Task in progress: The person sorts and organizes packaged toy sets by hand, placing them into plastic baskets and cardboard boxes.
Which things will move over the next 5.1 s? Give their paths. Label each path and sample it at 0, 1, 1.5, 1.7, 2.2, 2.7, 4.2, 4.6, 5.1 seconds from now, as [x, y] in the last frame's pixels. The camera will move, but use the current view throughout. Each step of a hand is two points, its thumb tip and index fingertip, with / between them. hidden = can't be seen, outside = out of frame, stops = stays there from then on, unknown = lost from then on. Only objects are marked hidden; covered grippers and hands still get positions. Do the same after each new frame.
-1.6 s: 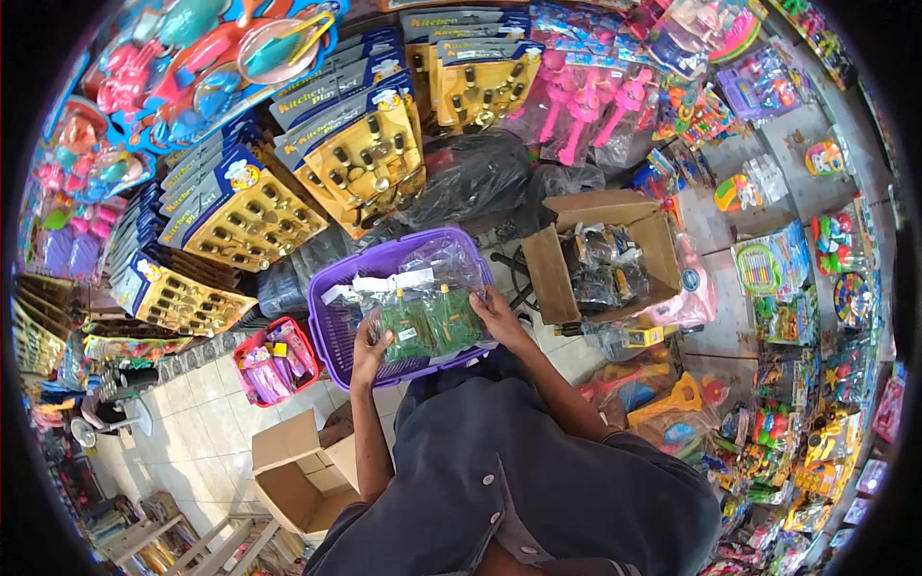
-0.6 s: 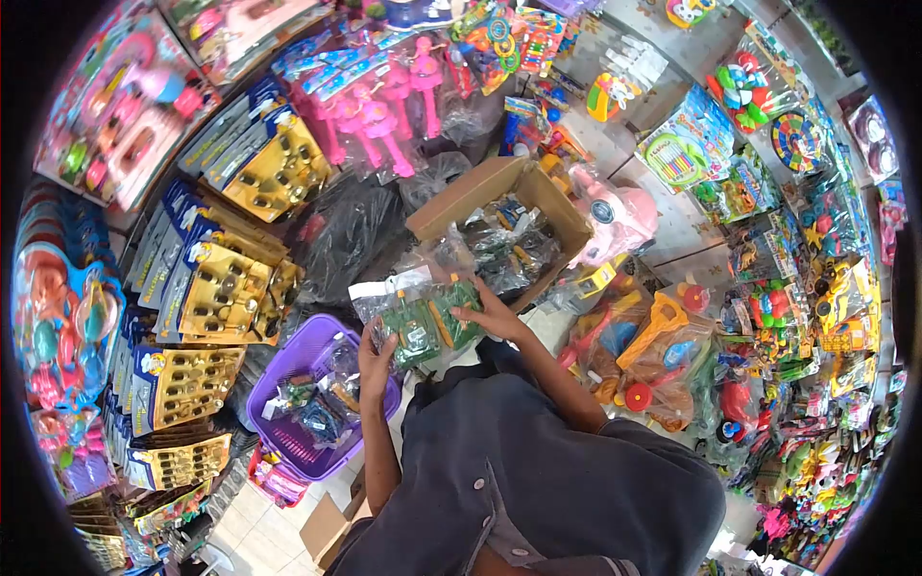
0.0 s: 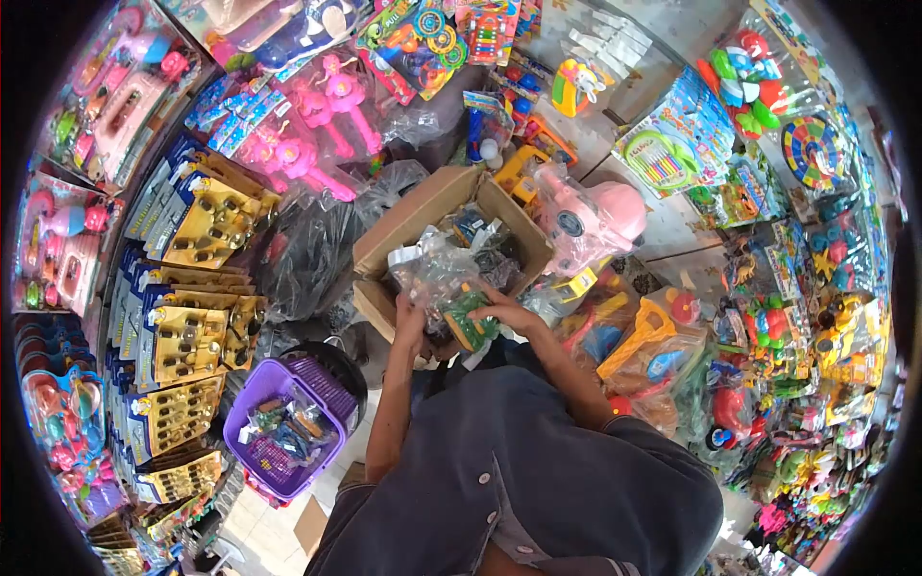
bunch of bagged green toy sets: [454, 300] [508, 261] [491, 263] [475, 275] [479, 287] [479, 286] [468, 294] [471, 293] [488, 299]
left hand: [422, 290]/[420, 281] [471, 238]/[446, 231] [463, 241]/[460, 239] [463, 258]/[459, 260] [466, 283]/[461, 280] [442, 283]/[444, 299] [415, 271]/[425, 262] [418, 272]/[415, 268] [479, 283]/[473, 277]
right hand: [472, 316]/[469, 280] [519, 256]/[515, 244] [503, 260]/[506, 246] [484, 263]/[487, 251] [495, 261]/[496, 256] [515, 252]/[508, 259] [494, 271]/[496, 252] [510, 272]/[510, 266] [510, 274]/[511, 268]

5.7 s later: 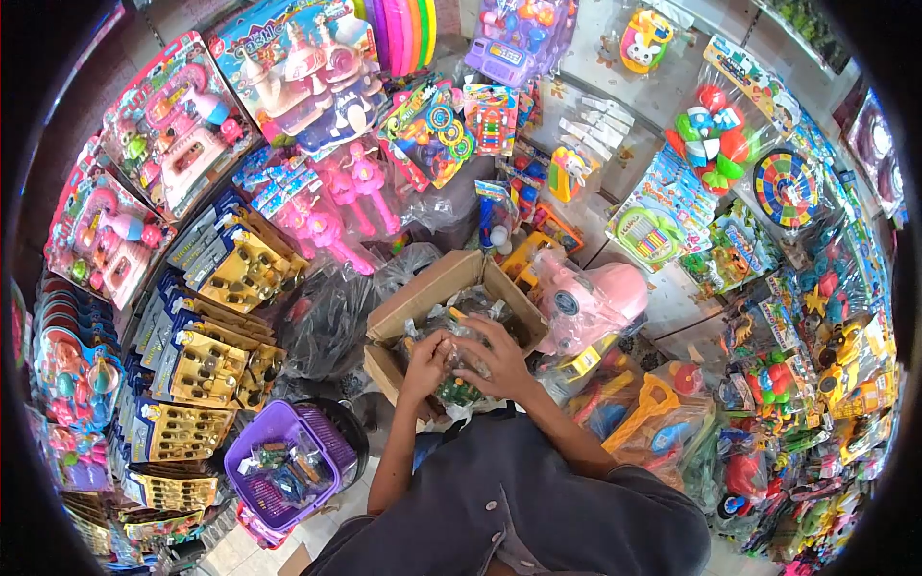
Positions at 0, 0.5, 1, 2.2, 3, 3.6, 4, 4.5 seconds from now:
bunch of bagged green toy sets: [461, 374] [465, 369] [469, 364] [482, 320] [478, 303] stops
left hand: [451, 339]/[454, 349] [440, 335]/[447, 328] [438, 335]/[471, 338] [463, 306]/[466, 304] [475, 337]/[470, 314] [444, 346]/[426, 319] [432, 368]/[410, 349] [431, 368]/[416, 349]
right hand: [461, 368]/[461, 334] [465, 354]/[471, 343] [489, 323]/[491, 326] [492, 330]/[499, 312] [487, 313]/[498, 290] [490, 319]/[513, 291] [475, 355]/[484, 324] [474, 348]/[484, 326]

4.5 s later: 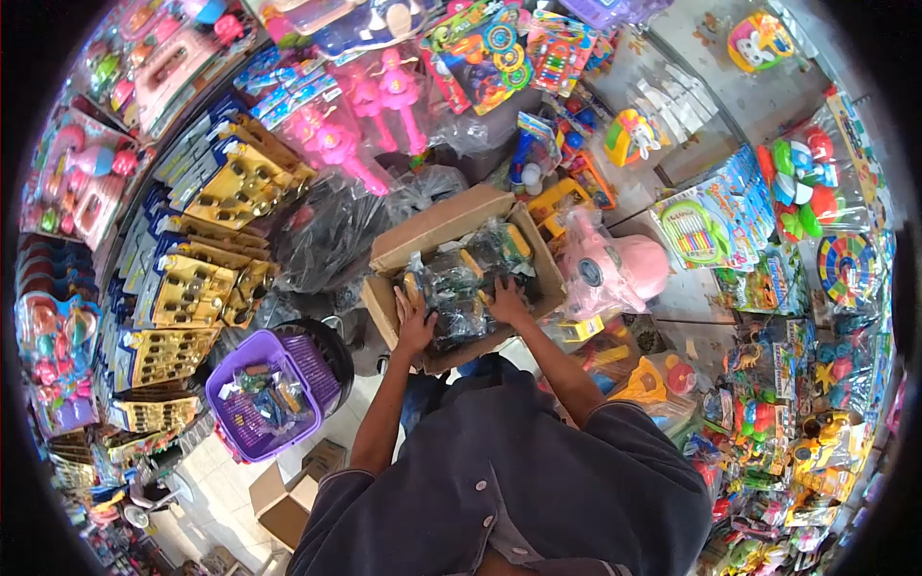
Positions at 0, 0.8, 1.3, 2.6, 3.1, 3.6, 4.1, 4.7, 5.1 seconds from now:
bunch of bagged dark toy sets: [287, 395] [287, 395] [287, 395] [296, 387] [298, 390] [294, 394] [231, 405] [366, 370] [468, 338]
left hand: [434, 313]/[421, 290] [322, 361]/[335, 349] [260, 390]/[267, 382] [290, 384]/[298, 381] [306, 389]/[295, 387] [293, 397]/[286, 390] [232, 409]/[220, 386] [349, 360]/[338, 327] [444, 361]/[445, 310]
right hand: [484, 298]/[499, 275] [358, 346]/[359, 342] [268, 385]/[271, 376] [290, 379]/[281, 359] [302, 388]/[285, 365] [296, 393]/[281, 371] [240, 398]/[229, 384] [385, 364]/[389, 341] [521, 329]/[538, 318]

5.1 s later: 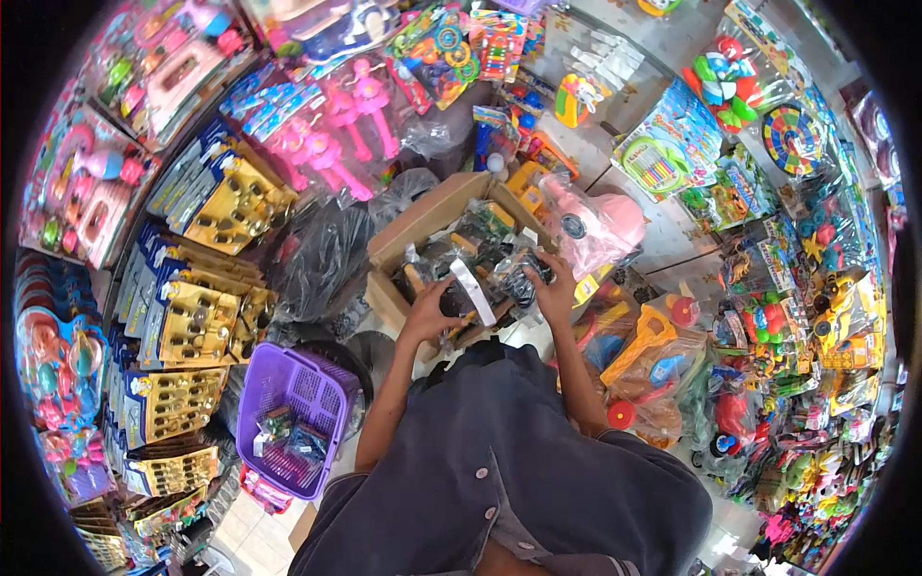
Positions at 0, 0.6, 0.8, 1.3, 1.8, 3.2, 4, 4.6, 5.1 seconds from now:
bunch of bagged dark toy sets: [483, 289] [471, 285] [458, 282] [449, 279] [439, 289] [436, 311] stops
bagged green toy set with white header: [275, 423] [275, 423] [275, 423] [275, 423] [275, 423] [273, 430] [272, 433] [282, 420] [299, 392]
bagged blue toy set: [305, 442] [305, 442] [305, 442] [305, 442] [305, 442] [305, 442] [305, 442] [308, 435] [328, 429]
left hand: [464, 324]/[454, 276] [472, 323]/[436, 281] [470, 317]/[425, 288] [456, 323]/[434, 300] [435, 341]/[438, 333] [286, 429]/[276, 439] [289, 437]/[290, 438] [295, 429]/[293, 432] [313, 425]/[311, 421]
right hand: [528, 270]/[540, 256] [484, 274]/[478, 256] [464, 280]/[464, 249] [457, 288]/[474, 256] [443, 287]/[471, 254] [290, 429]/[275, 417] [274, 428]/[257, 421] [278, 416]/[274, 408] [296, 385]/[307, 376]

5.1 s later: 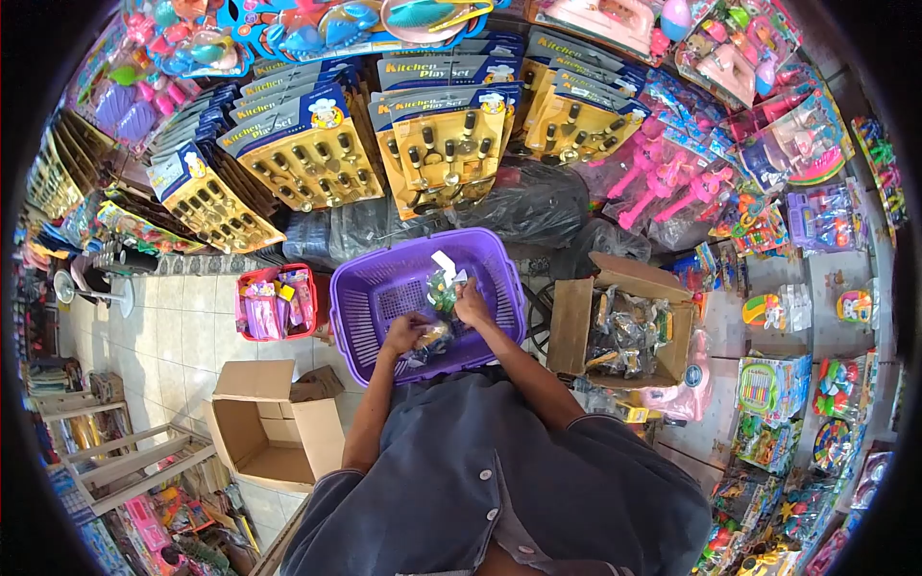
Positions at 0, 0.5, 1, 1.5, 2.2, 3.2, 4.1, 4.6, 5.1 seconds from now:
bagged green toy set with white header: [445, 289] [456, 288] [558, 302] [657, 355] [680, 363] [718, 378] stops
bagged blue toy set: [431, 340] [423, 333] [496, 339] [591, 365] [643, 355] [628, 322] [642, 325] [626, 302] [626, 302]
left hand: [430, 326]/[424, 320] [410, 311]/[412, 310] [504, 302]/[508, 299] [619, 349]/[620, 348] [661, 352]/[662, 348] [641, 335]/[656, 320] [670, 358]/[683, 333] [639, 388]/[659, 379] [633, 386]/[644, 388]
right hand: [456, 285]/[466, 286] [477, 279]/[479, 275] [590, 296]/[561, 290] [669, 356]/[646, 336] [668, 369]/[664, 365] [660, 342]/[663, 326] [692, 379]/[691, 381] [685, 380]/[669, 379] [678, 384]/[684, 387]

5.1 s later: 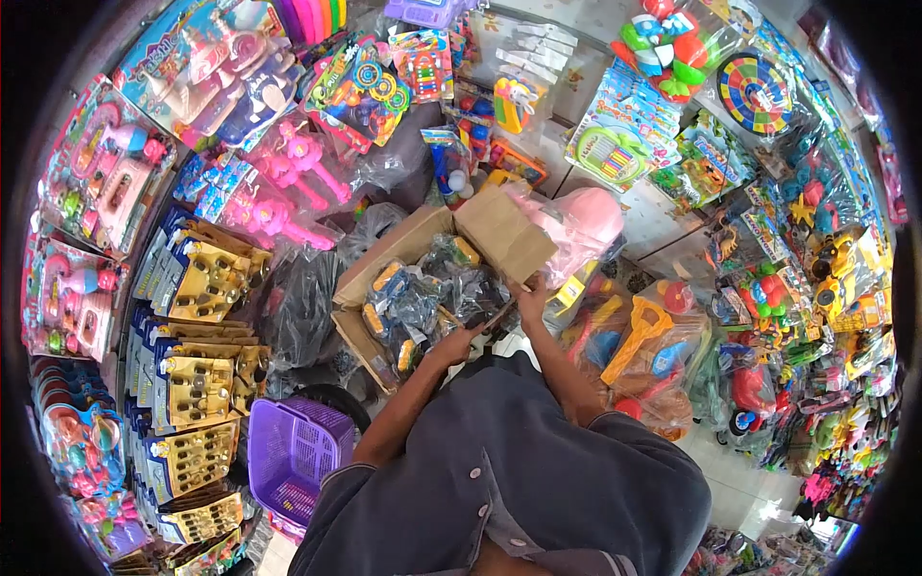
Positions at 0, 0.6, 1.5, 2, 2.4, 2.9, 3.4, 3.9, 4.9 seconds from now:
brown cardboard box of toys: [432, 291] [420, 300] [422, 297] [422, 297] [422, 297] [422, 297] [407, 309] [422, 296] [435, 301]
left hand: [467, 341]/[484, 324] [448, 346]/[450, 341] [378, 389]/[387, 385] [377, 385]/[383, 382] [381, 389]/[378, 385] [387, 391]/[390, 382] [352, 404]/[349, 392] [386, 347]/[374, 337] [352, 300]/[350, 301]
right hand: [509, 281]/[521, 272] [490, 299]/[483, 276] [372, 402]/[359, 402] [364, 395]/[351, 390] [364, 402]/[352, 396] [367, 415]/[358, 409] [354, 401]/[350, 382] [405, 314]/[403, 293] [462, 230]/[472, 218]

